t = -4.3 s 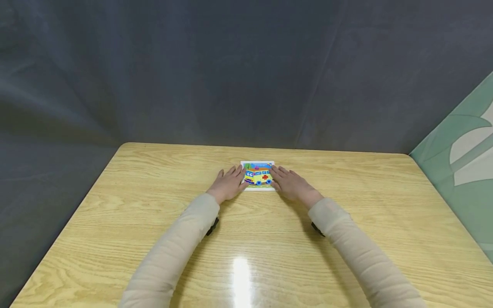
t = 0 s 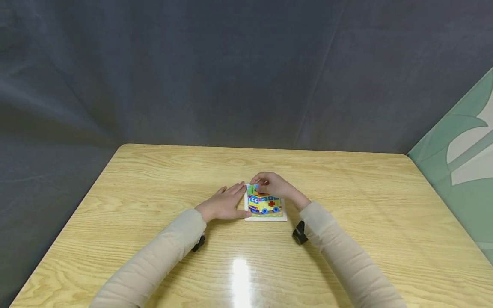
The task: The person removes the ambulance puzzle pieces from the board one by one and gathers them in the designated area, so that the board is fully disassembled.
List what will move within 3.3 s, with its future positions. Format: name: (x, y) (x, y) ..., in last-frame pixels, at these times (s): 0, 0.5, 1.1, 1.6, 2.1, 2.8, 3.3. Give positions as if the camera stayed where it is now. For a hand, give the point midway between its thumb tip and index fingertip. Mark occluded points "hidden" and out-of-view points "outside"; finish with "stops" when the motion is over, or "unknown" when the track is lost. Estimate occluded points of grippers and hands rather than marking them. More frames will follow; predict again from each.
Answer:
puzzle piece with green tree: (253, 190) (266, 177) (300, 172) (312, 179) stops
right hand: (260, 186) (274, 173) (308, 167) (321, 175) (321, 178) (319, 176) (300, 171)

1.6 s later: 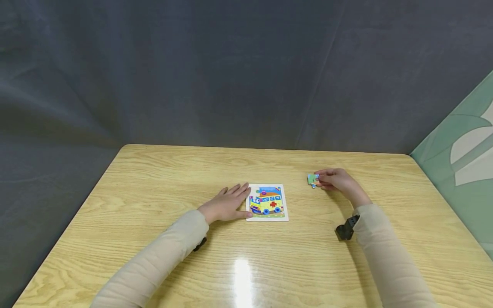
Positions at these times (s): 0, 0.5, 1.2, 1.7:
right hand: (322, 176) (322, 178) (321, 176) (302, 171)

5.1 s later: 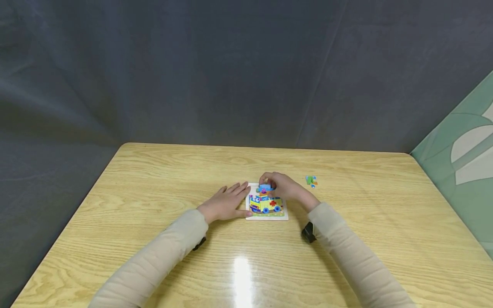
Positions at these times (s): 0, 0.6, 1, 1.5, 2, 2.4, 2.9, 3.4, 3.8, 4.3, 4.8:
puzzle piece with blue sky and red siren: (265, 189) (265, 189) (265, 189) (263, 188) (265, 184) (281, 172) (309, 166) (327, 174) (331, 177) stops
right hand: (269, 190) (272, 189) (270, 188) (270, 187) (276, 183) (293, 173) (320, 168) (337, 173) (340, 178) (340, 181) (341, 183)

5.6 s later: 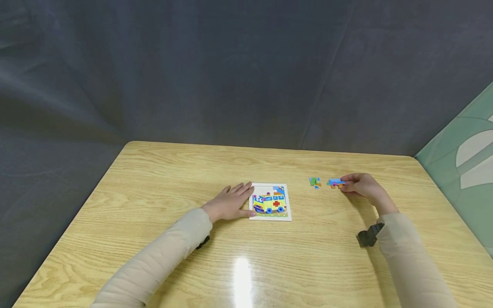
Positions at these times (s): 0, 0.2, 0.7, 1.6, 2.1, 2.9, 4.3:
right hand: (347, 185) (348, 185) (342, 177) (291, 188) (285, 192) (285, 192) (289, 186)

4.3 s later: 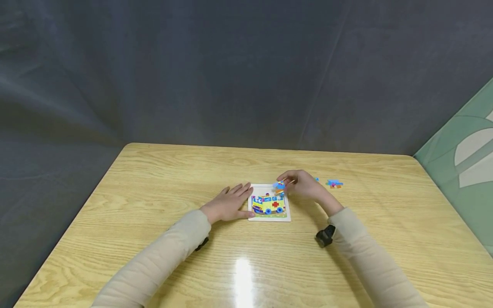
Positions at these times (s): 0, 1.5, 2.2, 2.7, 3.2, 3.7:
puzzle piece with blue sky and orange stripe: (280, 187) (346, 175) (354, 182) (355, 183) (354, 184) hidden
right hand: (287, 186) (356, 172) (366, 180) (365, 182) unknown

